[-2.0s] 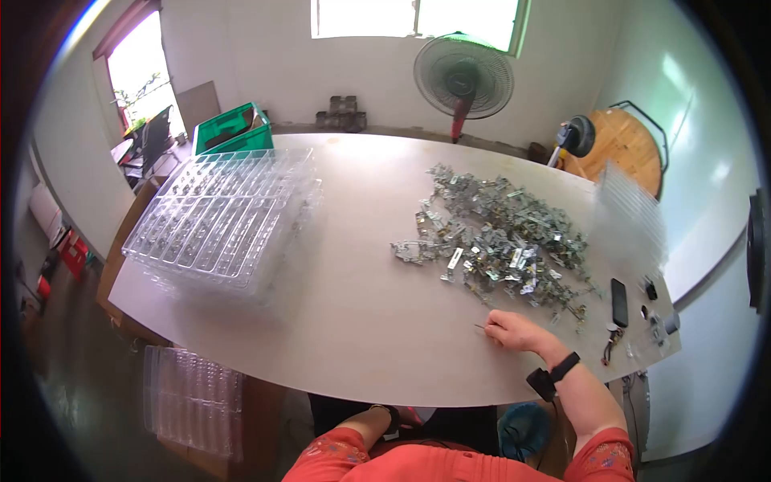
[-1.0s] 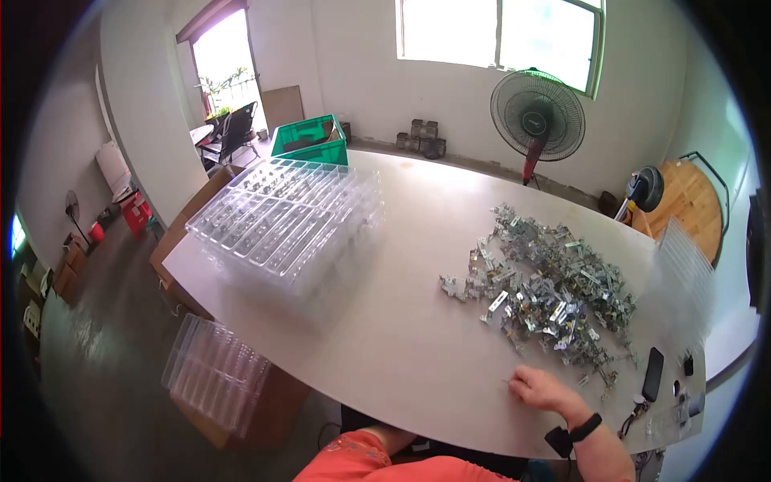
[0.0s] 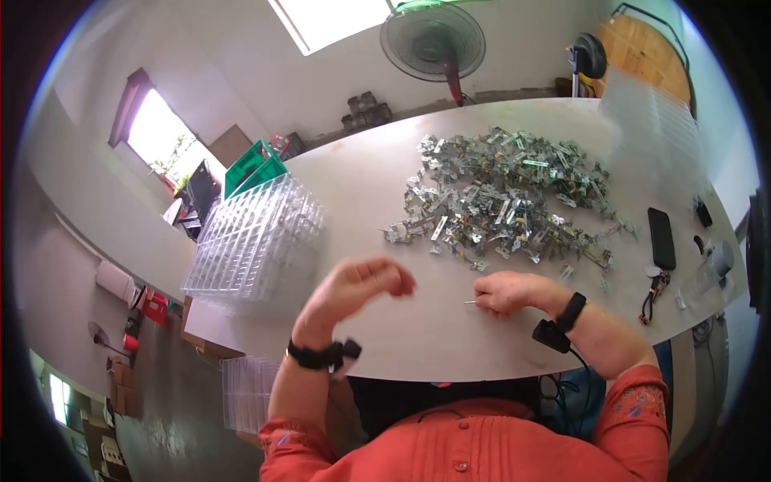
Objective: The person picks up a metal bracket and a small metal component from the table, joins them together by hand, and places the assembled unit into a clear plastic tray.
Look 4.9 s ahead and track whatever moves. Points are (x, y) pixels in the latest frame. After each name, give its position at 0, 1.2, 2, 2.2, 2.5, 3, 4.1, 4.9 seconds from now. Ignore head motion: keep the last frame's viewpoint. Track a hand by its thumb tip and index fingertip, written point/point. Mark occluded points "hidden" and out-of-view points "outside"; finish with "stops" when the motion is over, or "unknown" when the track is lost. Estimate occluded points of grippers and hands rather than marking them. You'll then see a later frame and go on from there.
thin metal pin tool: (471, 302) (415, 273) (406, 256) (407, 257) (414, 251) (429, 211) (441, 218) (432, 232)
slotted metal bracket: hidden (407, 226) (415, 218) (427, 219) (432, 240) (424, 242) (417, 242) (428, 254)
left hand: (398, 277)/(409, 283) (400, 224)/(406, 215) (396, 218)/(407, 207) (410, 225)/(421, 211) (424, 234)/(438, 220) (418, 229)/(436, 232) (415, 231)/(429, 233) (429, 242)/(442, 247)
right hand: (479, 302)/(484, 304) (424, 266)/(433, 276) (416, 255)/(419, 262) (416, 257)/(417, 260) (418, 253)/(416, 251) (434, 216)/(433, 213) (440, 231)/(436, 216) (437, 233)/(444, 234)

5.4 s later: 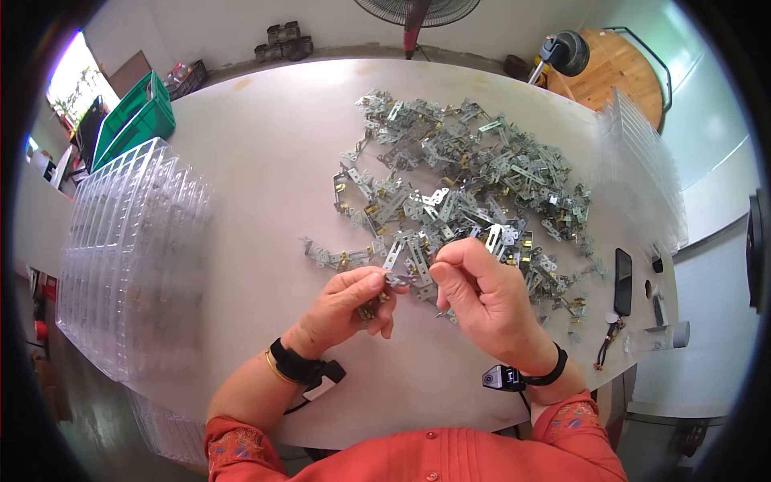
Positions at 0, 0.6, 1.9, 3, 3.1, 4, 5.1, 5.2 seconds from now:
thin metal pin tool: (434, 261) (415, 274) (411, 274) (416, 256) (413, 259) (404, 276) (409, 288) (416, 272)
slotted metal bracket: (376, 300) (375, 293) (416, 317) (381, 269) (378, 267) (384, 274) (414, 308) (410, 303)
left hand: (381, 279)/(404, 291) (367, 272)/(395, 281) (404, 316)/(414, 320) (368, 279)/(390, 233) (365, 273)/(392, 240) (380, 277)/(394, 282) (406, 303)/(410, 299) (403, 301)/(410, 303)
right hand: (436, 276)/(440, 269) (431, 286)/(432, 277) (422, 281)/(422, 276) (429, 255)/(420, 256) (422, 260)/(414, 262) (421, 286)/(422, 275) (421, 289)/(423, 287) (428, 277)/(429, 277)

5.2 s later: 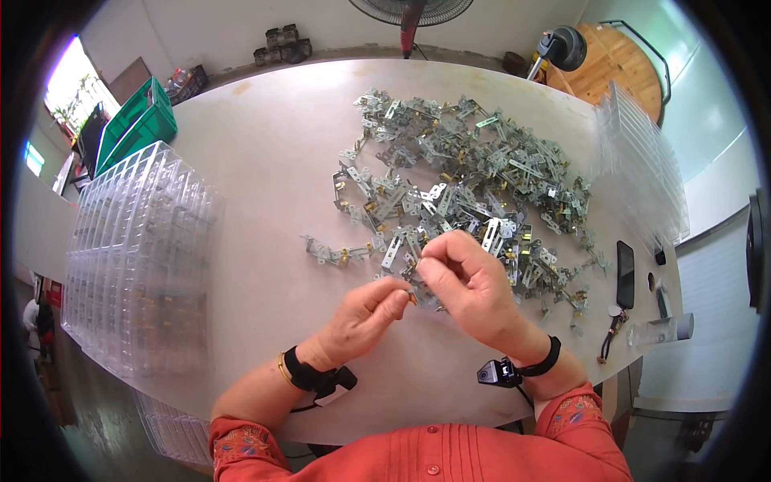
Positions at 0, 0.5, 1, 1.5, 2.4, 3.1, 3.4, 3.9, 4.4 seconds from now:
thin metal pin tool: (413, 265) (403, 263) (410, 270) (423, 264) (404, 268) (413, 253) (411, 264) (403, 278) (374, 348)
slotted metal bracket: (410, 296) (369, 279) (376, 278) (406, 278) (391, 287) (398, 264) (398, 267) (387, 274) (381, 236)
left hand: (402, 294)/(410, 297) (361, 257)/(389, 270) (365, 266)/(387, 272) (386, 289)/(398, 288) (397, 296)/(402, 285) (394, 286)/(400, 262) (397, 290)/(394, 263) (394, 289)/(393, 261) (374, 258)/(378, 231)
right hand: (425, 270)/(426, 270) (420, 274)/(421, 274) (427, 272)/(430, 270) (433, 269)/(425, 259) (421, 271)/(413, 268) (436, 259)/(433, 249) (427, 271)/(430, 268) (420, 285)/(430, 281) (393, 344)/(392, 344)

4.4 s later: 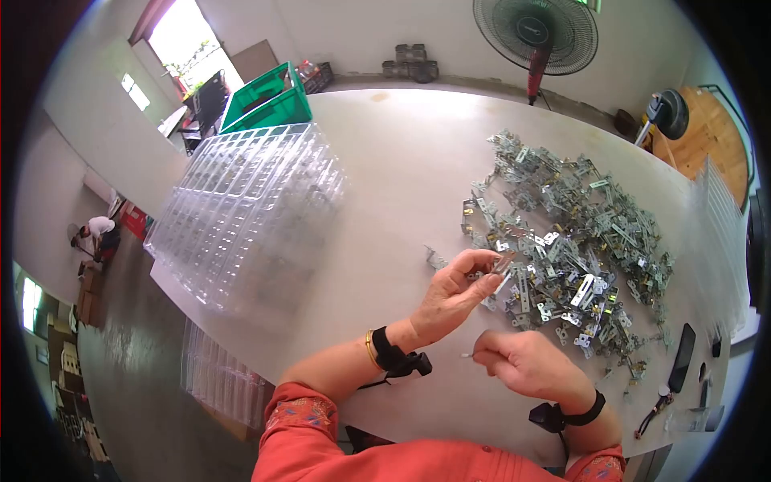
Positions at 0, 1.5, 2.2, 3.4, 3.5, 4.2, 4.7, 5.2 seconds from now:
thin metal pin tool: (467, 355) (444, 377) stops
slotted metal bracket: (502, 263) (420, 214) hidden hidden hidden hidden hidden hidden
slotted metal bracket: (437, 260) (437, 260) (437, 260) (437, 260) (437, 260) (437, 260) (450, 270) (474, 273)
left hand: (493, 279)/(501, 258) (410, 225)/(398, 223) (214, 189)/(204, 195) (196, 238)/(188, 238) (195, 238)/(187, 239) (456, 278)/(470, 257) (436, 269)/(454, 257) (458, 276)/(467, 266)
right hand: (485, 356)/(483, 356) (453, 377)/(456, 386) stops

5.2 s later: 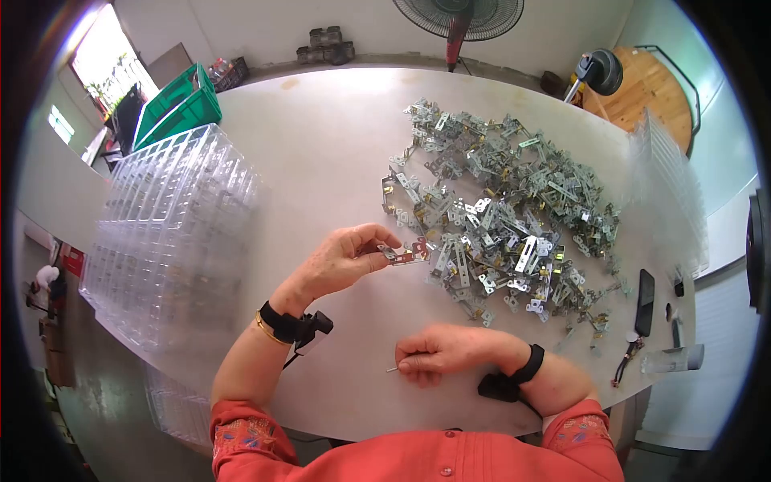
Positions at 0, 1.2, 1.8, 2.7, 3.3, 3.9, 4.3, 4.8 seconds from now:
thin metal pin tool: (393, 370) (392, 369) (392, 368) (431, 270) (431, 269) (433, 270) (445, 270) (434, 270)
slotted metal bracket: (405, 253) (383, 236) (389, 245) (406, 259) (408, 258) (415, 268) (420, 289) (404, 258)
left hand: (386, 262)/(394, 249) (366, 237)/(366, 220) (373, 240)/(383, 239) (387, 252)/(405, 258) (391, 255)/(408, 251) (403, 271)/(416, 259) (409, 285)/(418, 278) (386, 251)/(399, 255)
right hand: (402, 366)/(409, 375) (402, 364)/(411, 372) (403, 364)/(412, 372) (438, 281)/(433, 288) (440, 281)/(439, 276) (440, 280)/(435, 273) (445, 280)/(448, 280) (440, 283)/(439, 281)

